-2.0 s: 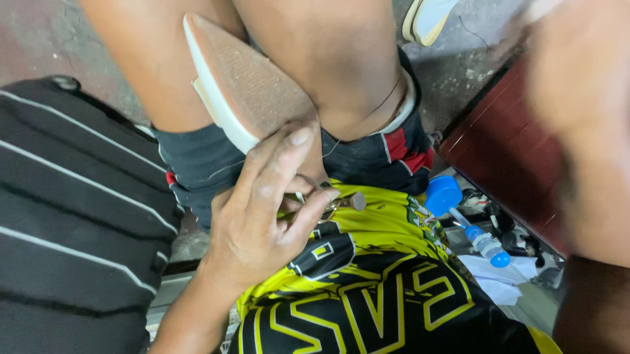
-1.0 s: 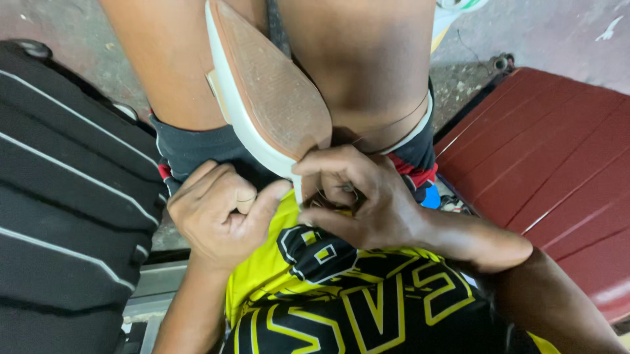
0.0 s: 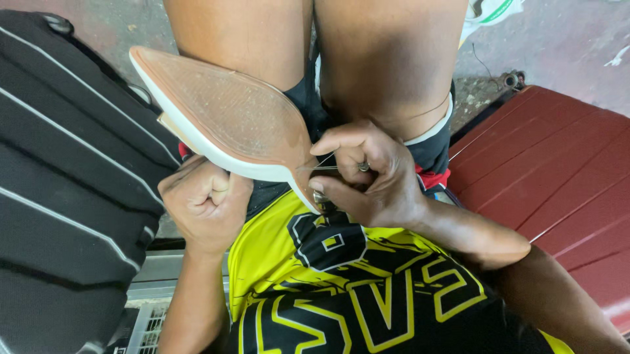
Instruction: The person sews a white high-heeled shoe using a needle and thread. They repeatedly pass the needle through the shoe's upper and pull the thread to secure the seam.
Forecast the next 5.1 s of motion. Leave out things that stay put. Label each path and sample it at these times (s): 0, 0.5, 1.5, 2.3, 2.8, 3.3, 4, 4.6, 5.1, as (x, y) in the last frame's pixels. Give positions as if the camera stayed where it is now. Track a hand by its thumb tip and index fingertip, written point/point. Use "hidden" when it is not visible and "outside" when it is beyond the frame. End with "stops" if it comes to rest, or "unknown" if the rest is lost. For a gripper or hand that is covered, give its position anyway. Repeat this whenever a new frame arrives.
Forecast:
white high-heeled shoe: (251, 136) (259, 128) (313, 96) (309, 98) (311, 98) (305, 95) (286, 102) (289, 91) (299, 103)
sewing needle with handle: (349, 167) (350, 167) hidden hidden hidden hidden hidden (463, 128) (394, 139)
thin dark thread: (320, 165) (316, 165) (280, 148) (273, 149) (364, 150) (367, 154) (362, 143) (373, 144) (409, 79)
left hand: (240, 164)/(215, 201) (202, 149)/(179, 169) (280, 146)/(266, 170) (270, 148)/(249, 142) (290, 161)/(281, 144) (312, 148)/(274, 130) (214, 129)/(202, 130) (331, 162)/(315, 126) (301, 168)/(307, 111)
right hand: (317, 183)/(323, 153) (325, 183)/(326, 150) (341, 183)/(346, 132) (342, 173)/(367, 146) (398, 149)/(409, 158) (455, 126)/(444, 153) (418, 113)/(417, 139) (505, 101)/(428, 101) (465, 116)/(450, 110)

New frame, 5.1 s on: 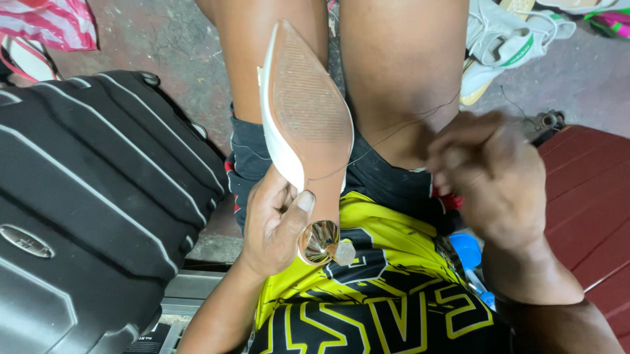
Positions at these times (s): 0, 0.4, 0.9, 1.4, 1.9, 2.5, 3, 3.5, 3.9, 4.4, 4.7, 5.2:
white high-heeled shoe: (310, 143) (311, 147) (311, 145) (323, 144) (328, 144) (329, 142) (345, 138) (336, 147) (330, 153) (327, 156) stops
sewing needle with handle: (383, 172) (338, 179) (340, 178) (369, 177) (368, 176) (362, 176) (373, 172) (369, 176) (362, 182) (360, 175) stops
left hand: (307, 195)/(317, 149) (304, 201)/(315, 152) (313, 199)/(313, 156) (331, 217)/(333, 157) (331, 207)/(326, 174) (334, 217)/(324, 171) (331, 218)/(324, 163) (332, 221)/(327, 173) (328, 224)/(321, 179) (325, 217)/(324, 171) (327, 218)/(316, 171) (327, 219)/(322, 169)
right hand: (458, 156)/(443, 150) (366, 190)/(341, 169) (371, 187)/(347, 167) (393, 185)/(365, 163) (388, 179)/(367, 167) (380, 181)/(356, 167) (391, 181)/(366, 166) (379, 184)/(359, 173) (379, 193)/(358, 177) (370, 182)/(357, 177) stops

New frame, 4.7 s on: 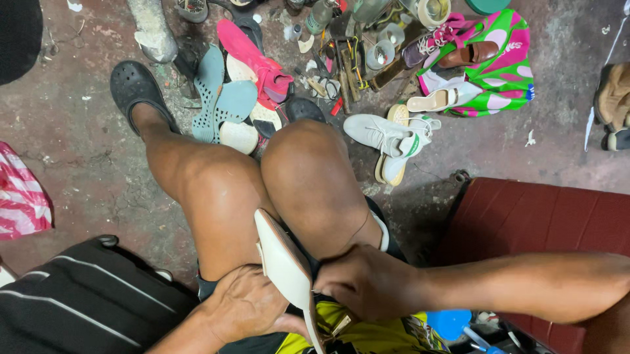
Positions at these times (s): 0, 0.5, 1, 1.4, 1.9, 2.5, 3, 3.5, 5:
white high-heeled shoe: (289, 275) (288, 277) (287, 277) (286, 278) (287, 277) (288, 278) (287, 277) (303, 275) (303, 273)
sewing needle with handle: (320, 291) (319, 290) (320, 293) (320, 293) (320, 293) (319, 292) (329, 287) (339, 283) (338, 288)
thin dark thread: (363, 230) (363, 230) (363, 230) (363, 230) (363, 230) (363, 230) (363, 230) (294, 300) (253, 296)
left hand: (306, 337)/(284, 293) (306, 337)/(290, 290) (305, 328)/(285, 292) (304, 333)/(277, 299) (305, 335)/(290, 291) (305, 337)/(280, 298) (308, 340)/(296, 288) (297, 322)/(279, 313) (304, 297)/(309, 288)
right hand: (326, 290)/(322, 291) (328, 294)/(321, 294) (326, 295)/(322, 295) (325, 291)/(323, 296) (323, 292)/(324, 295) (318, 292)/(320, 294) (318, 290)/(325, 291) (343, 292)/(330, 290) (340, 295)/(330, 288)

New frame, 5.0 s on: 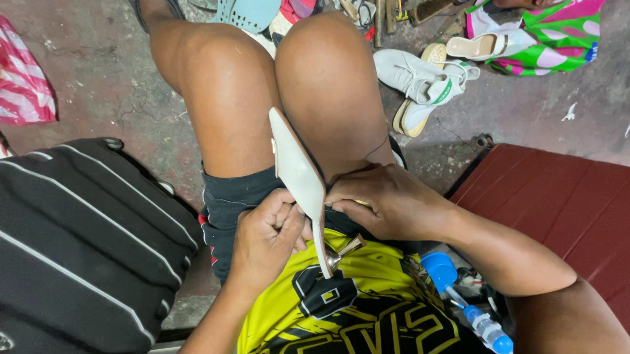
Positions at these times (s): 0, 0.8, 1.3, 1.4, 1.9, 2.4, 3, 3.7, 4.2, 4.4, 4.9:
white high-heeled shoe: (304, 187) (298, 191) (305, 186) (306, 185) (310, 181) (310, 176) (303, 179) (303, 177) (304, 176) (302, 175) (310, 173)
sewing needle with handle: (340, 204) (335, 204) (332, 204) (333, 202) (336, 199) (336, 200) (334, 201) (328, 202) (341, 205) (347, 196) (360, 205)
thin dark thread: (251, 205) (368, 164) (373, 162) (374, 161) (296, 215) (263, 205) (263, 205) (258, 207) (336, 209) stops
left hand: (302, 210)/(308, 203) (295, 220)/(298, 218) (301, 214)/(304, 210) (302, 214)/(305, 208) (310, 215)/(308, 201) (326, 219)/(311, 209) (322, 221)/(307, 213) (322, 220)/(308, 211) (322, 222)/(309, 210) (320, 221)/(299, 201) (334, 227)/(319, 207)
right hand: (340, 211)/(331, 202) (348, 221)/(342, 209) (345, 228)/(335, 207) (335, 222)/(344, 208) (334, 207)/(360, 205) (331, 206)/(359, 205) (360, 211)/(343, 200) (347, 218)/(343, 207) (327, 219)/(358, 192) (362, 199)/(387, 190) (361, 212)/(390, 198)

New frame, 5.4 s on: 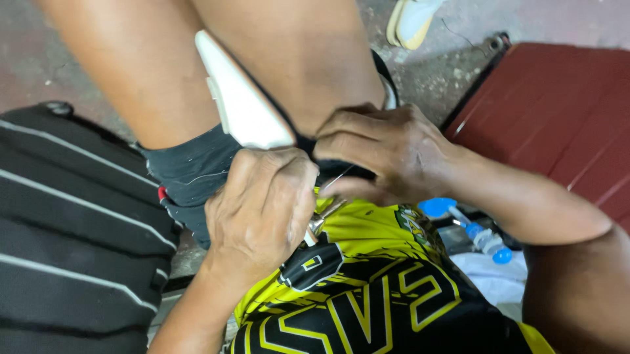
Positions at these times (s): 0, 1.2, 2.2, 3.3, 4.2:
white high-heeled shoe: (258, 128) (258, 140) (250, 135) (253, 144) (246, 142)
sewing needle with handle: (341, 176) (367, 181) hidden hidden hidden
thin dark thread: (325, 182) (320, 198) hidden (279, 183) (286, 172)
left hand: (308, 176)/(304, 161) (297, 202)/(312, 160) (304, 205)/(281, 138) (242, 189)/(213, 228) (263, 186)/(242, 193)
right hand: (327, 194)/(326, 153) (344, 201)/(348, 198) unknown

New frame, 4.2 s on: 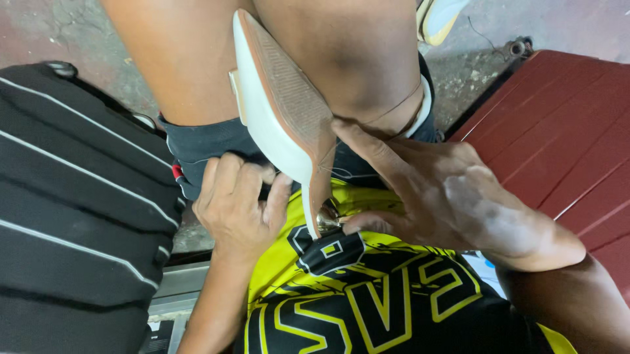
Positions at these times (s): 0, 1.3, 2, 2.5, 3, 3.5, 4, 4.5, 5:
white high-heeled shoe: (289, 123) (289, 130) (274, 114) (237, 129) (232, 162) (248, 154) (244, 146) (265, 111) (279, 138)
sewing needle with handle: hidden hidden hidden hidden (299, 183) (283, 188) (296, 171) (313, 92) (326, 143)
thin dark thread: (323, 157) (336, 164) hidden hidden (256, 217) (256, 217) hidden hidden hidden
left hand: (288, 169)/(268, 175) (287, 169)/(249, 183) (315, 169)/(295, 142) (236, 169)/(213, 114) (212, 197)/(215, 148) (243, 199)/(237, 160) (270, 187)/(254, 172) (270, 153)/(263, 120) (286, 177)/(280, 156)
right hand: (336, 233)/(337, 113) (361, 149)/(376, 168) (374, 95)/(346, 111) (386, 68)/(366, 65) (329, 187)/(306, 175) (311, 189)/(284, 180) (332, 181)/(307, 163) (321, 90)/(306, 88) (360, 150)/(336, 137)

